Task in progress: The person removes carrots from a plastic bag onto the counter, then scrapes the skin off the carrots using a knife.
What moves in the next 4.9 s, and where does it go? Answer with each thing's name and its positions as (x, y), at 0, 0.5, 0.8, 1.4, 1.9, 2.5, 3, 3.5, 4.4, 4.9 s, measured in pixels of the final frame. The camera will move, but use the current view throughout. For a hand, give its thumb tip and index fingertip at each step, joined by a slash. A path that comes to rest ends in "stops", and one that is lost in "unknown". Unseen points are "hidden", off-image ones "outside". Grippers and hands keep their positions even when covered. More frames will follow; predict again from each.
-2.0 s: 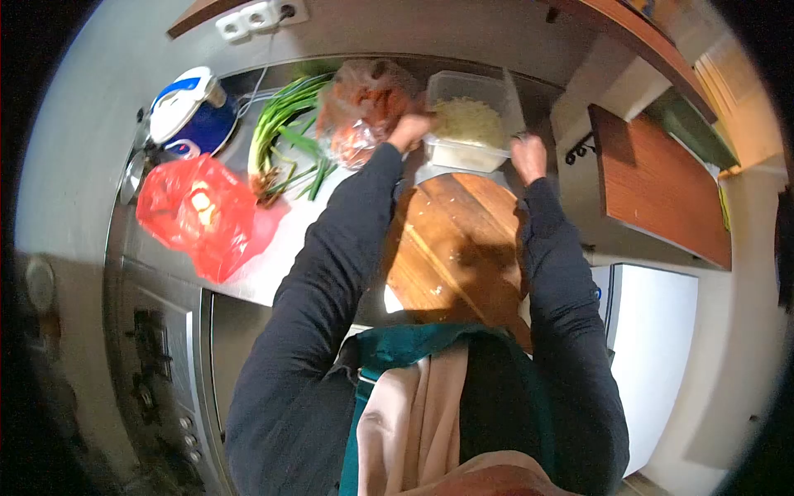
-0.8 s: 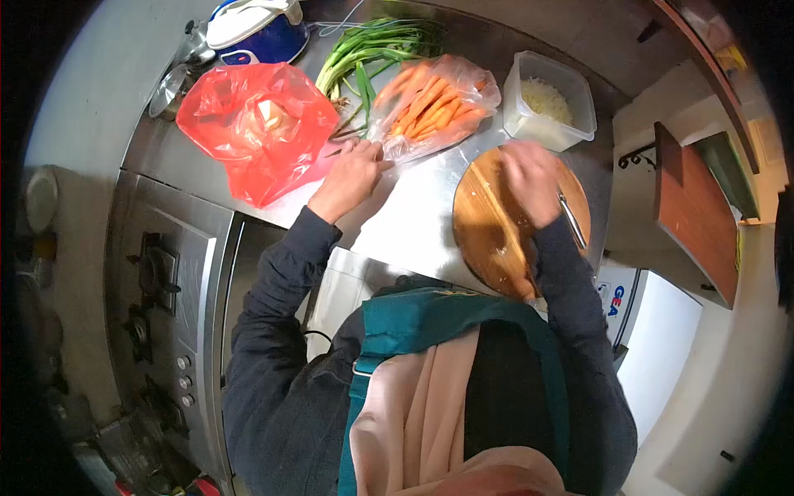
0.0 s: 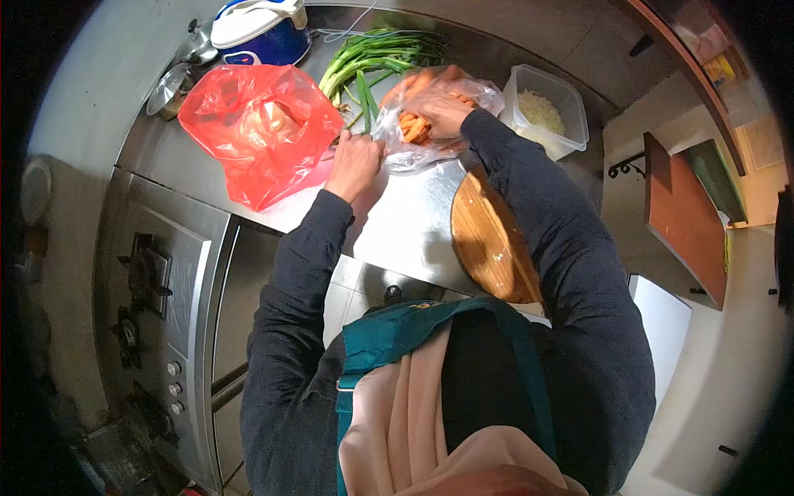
clear plastic bag of carrots: (434, 114) (442, 119) (439, 111) (441, 109) (441, 109) (441, 109) (441, 109) (441, 109) (442, 133) (441, 128)
bunch of carrots: (428, 117) (465, 81) (489, 77) (541, 143) (442, 213) (521, 215) (537, 208) (545, 232) stops
thin carrot: hidden hidden hidden hidden (462, 146) (462, 146) (462, 146) (462, 146) (446, 144) hidden
left hand: (384, 151)/(374, 154) (423, 122)/(421, 100) (408, 113)/(420, 90) (511, 155)/(503, 96) (444, 230)/(427, 192) (506, 216)/(493, 190) (515, 235)/(505, 199) (422, 161)/(431, 133) (417, 198)/(431, 193) (378, 119)/(403, 114)
right hand: (428, 125)/(411, 116) (458, 84)/(462, 68) (480, 59)/(485, 47) (546, 111)/(548, 105) (431, 180)/(435, 174) (512, 180)/(516, 173) (534, 222)/(536, 204) (482, 164)/(486, 154) (444, 158)/(453, 154) (498, 119)/(505, 101)

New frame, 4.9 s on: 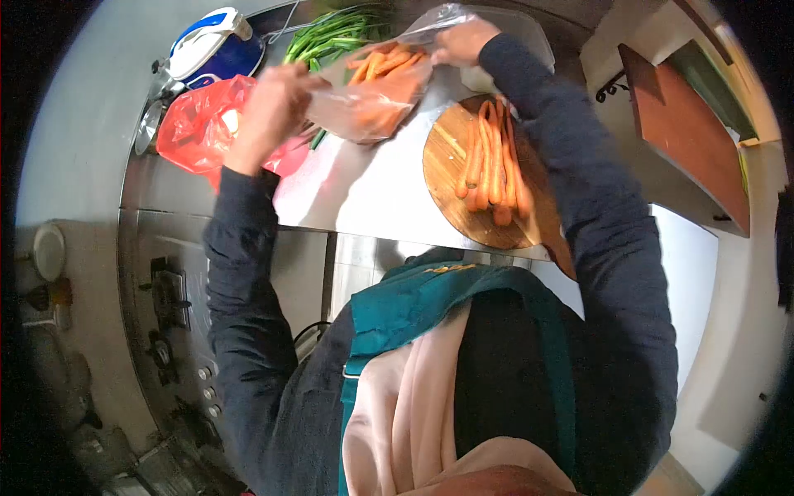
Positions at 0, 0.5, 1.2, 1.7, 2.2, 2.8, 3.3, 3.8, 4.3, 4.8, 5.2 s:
clear plastic bag of carrots: (382, 87) (352, 142) (373, 163) (354, 169) (363, 159) (373, 155) (323, 144) (268, 65) (210, 130) hidden hidden
red plastic bag: (208, 128) (208, 128) (208, 128) (208, 128) (208, 128) (208, 128) (215, 149) (189, 157) (207, 161) (195, 156) (213, 135)
left hand: (303, 97)/(323, 84) (223, 16)/(225, 7) (377, 272)/(363, 227) (321, 225)/(289, 193) (384, 204)/(375, 177) (382, 157)/(387, 147) (221, 143)/(210, 127) (204, 227)/(203, 211) (179, 197)/(177, 183) (213, 221)/(214, 207) (189, 204)/(197, 182)
right hand: (440, 62)/(445, 43) (413, 12)/(411, 9) (384, 169)/(372, 162) (364, 127)/(364, 130) (390, 151)/(360, 114) (395, 172)/(346, 137) (353, 154)/(341, 133) (246, 62)/(249, 54) (218, 143)/(214, 133) (221, 153)/(226, 152) (220, 172)/(220, 167)

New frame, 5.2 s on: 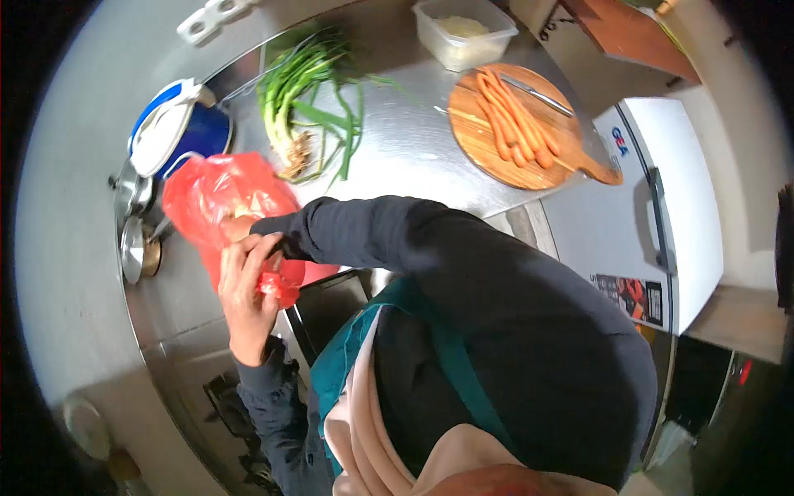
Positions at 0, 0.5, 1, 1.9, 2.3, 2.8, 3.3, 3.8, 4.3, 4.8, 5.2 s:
steel kitchen knife: (533, 93) (533, 93) (533, 93) (533, 93) (534, 92) (550, 100) (534, 98) (485, 127) (465, 151) (462, 160) (484, 168)
bunch of carrots: (514, 122) (514, 122) (514, 120) (412, 151) (405, 155) stops
red plastic bag: (230, 208) (239, 222) stops
long tapered carrot: hidden hidden hidden hidden (430, 150) (425, 144) (477, 169) (471, 199) (449, 201) (453, 196) (469, 194)
left hand: (268, 275)/(274, 239) (384, 213)/(367, 162) (514, 115)/(500, 116) (408, 157)/(394, 150) (390, 162)/(372, 154) (439, 137)/(433, 134) (499, 170)/(489, 150) (491, 205)/(480, 181) (461, 197)/(445, 184) (454, 182)/(446, 166) (471, 177)/(461, 159)
right hand: (251, 249)/(246, 244) (514, 108)/(518, 102) (532, 132)/(529, 127) (435, 170)/(427, 157) (542, 102)/(538, 90) (563, 112)/(557, 101) (553, 100)/(531, 101) (504, 130)/(493, 137) (469, 143)/(456, 150) (478, 166)/(457, 140) (496, 174)/(473, 133)

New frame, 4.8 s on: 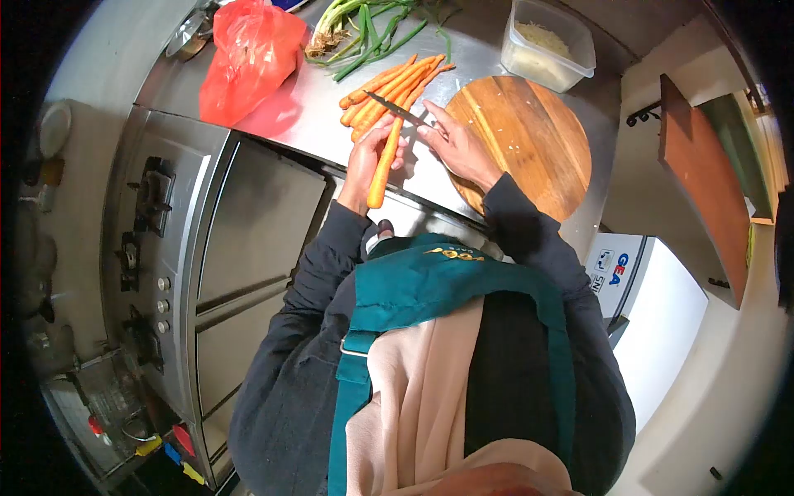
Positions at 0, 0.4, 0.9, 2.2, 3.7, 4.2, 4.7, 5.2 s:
steel kitchen knife: (421, 123) (420, 135) (430, 132) (423, 125) (448, 88) (448, 88) (424, 128) (431, 115)
long tapered carrot: (391, 148) (398, 152) (406, 158) (396, 158) (402, 156) (401, 154) (394, 149) (401, 158)
left hand: (385, 127)/(399, 114) (393, 127)/(406, 112) (403, 131)/(415, 118) (393, 126)/(406, 134) (403, 126)/(423, 122) (403, 126)/(424, 116) (394, 111)/(410, 109) (402, 117)/(419, 110)
right hand: (423, 133)/(428, 103) (419, 143)/(430, 96) (429, 139)/(453, 91) (425, 135)/(448, 79) (448, 102)/(445, 75) (449, 100)/(444, 75) (433, 139)/(425, 105) (445, 132)/(432, 102)

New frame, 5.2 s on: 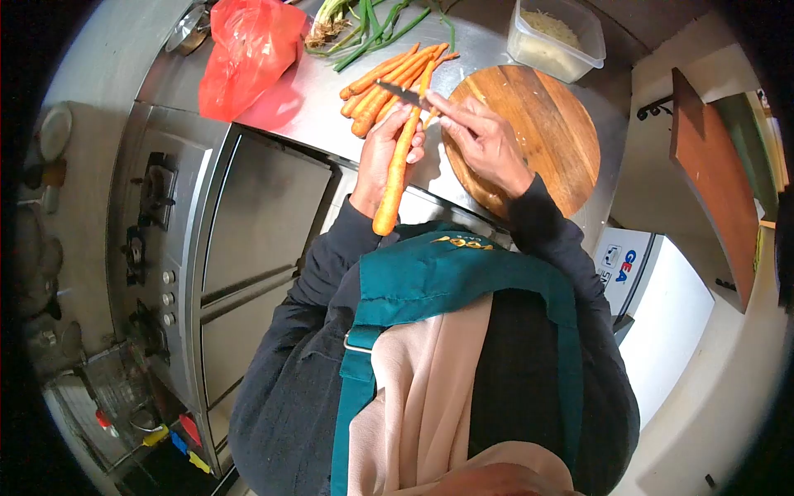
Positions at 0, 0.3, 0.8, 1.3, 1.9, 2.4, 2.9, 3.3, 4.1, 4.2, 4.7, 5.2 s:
steel kitchen knife: (432, 107) (431, 109) (425, 107) (430, 97) (431, 101) (426, 105) (428, 107) (435, 97) (420, 107) (416, 123) (425, 108) (433, 94)
long tapered carrot: (402, 151) (401, 152) (393, 154) (387, 159) (382, 163) (380, 164) (382, 166) (383, 166) (389, 158) stops
left hand: (401, 109)/(419, 102) (401, 110)/(414, 96) (395, 109)/(408, 102) (393, 120)/(411, 100) (392, 123)/(409, 115) (388, 126)/(405, 111) (390, 131)/(410, 109) (387, 131)/(407, 116) (392, 115)/(407, 102) (390, 114)/(405, 99) (395, 120)/(409, 102) (398, 122)/(416, 102)
right hand: (446, 124)/(432, 94) (445, 129)/(431, 98) (441, 125)/(423, 95) (437, 115)/(431, 79) (430, 117)/(428, 78) (427, 119)/(425, 84) (432, 118)/(424, 90) (437, 108)/(430, 88) (433, 129)/(418, 103) (433, 136)/(416, 109) (440, 124)/(425, 98) (444, 108)/(430, 82)

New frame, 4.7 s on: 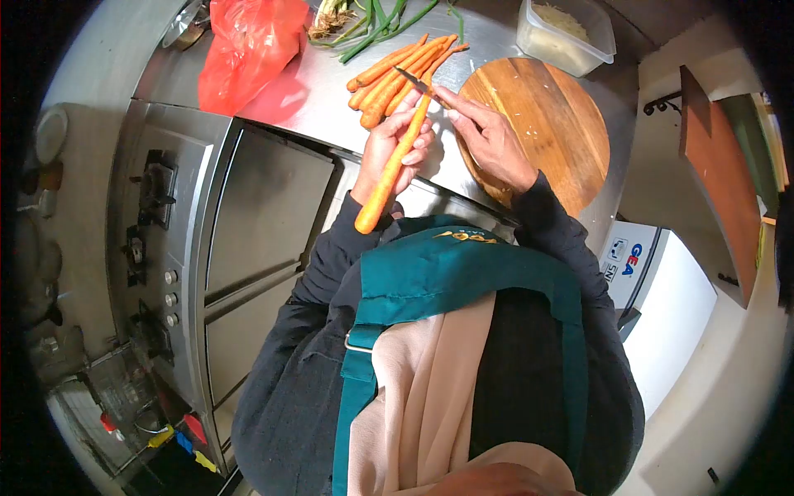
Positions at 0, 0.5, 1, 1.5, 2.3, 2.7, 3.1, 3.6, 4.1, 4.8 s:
steel kitchen knife: (440, 100) (449, 86) (427, 132) (436, 104) (440, 96) (432, 91) (444, 88) (429, 123) (433, 113) (433, 111)
left hand: (410, 112)/(423, 94) (413, 115)/(431, 94) (395, 103)/(411, 92) (404, 104)/(415, 92) (410, 111)/(423, 91) (405, 110)/(418, 87) (405, 114)/(425, 107) (400, 99)/(416, 97) (407, 107)/(419, 96) (408, 105)/(421, 91)
right hand: (456, 117)/(440, 90) (461, 100)/(446, 73) (444, 154)/(426, 123) (452, 125)/(436, 95) (456, 113)/(440, 85) (448, 107)/(431, 80) (458, 101)/(442, 76) (445, 143)/(428, 111) (450, 130)/(433, 97) (450, 125)/(434, 98)

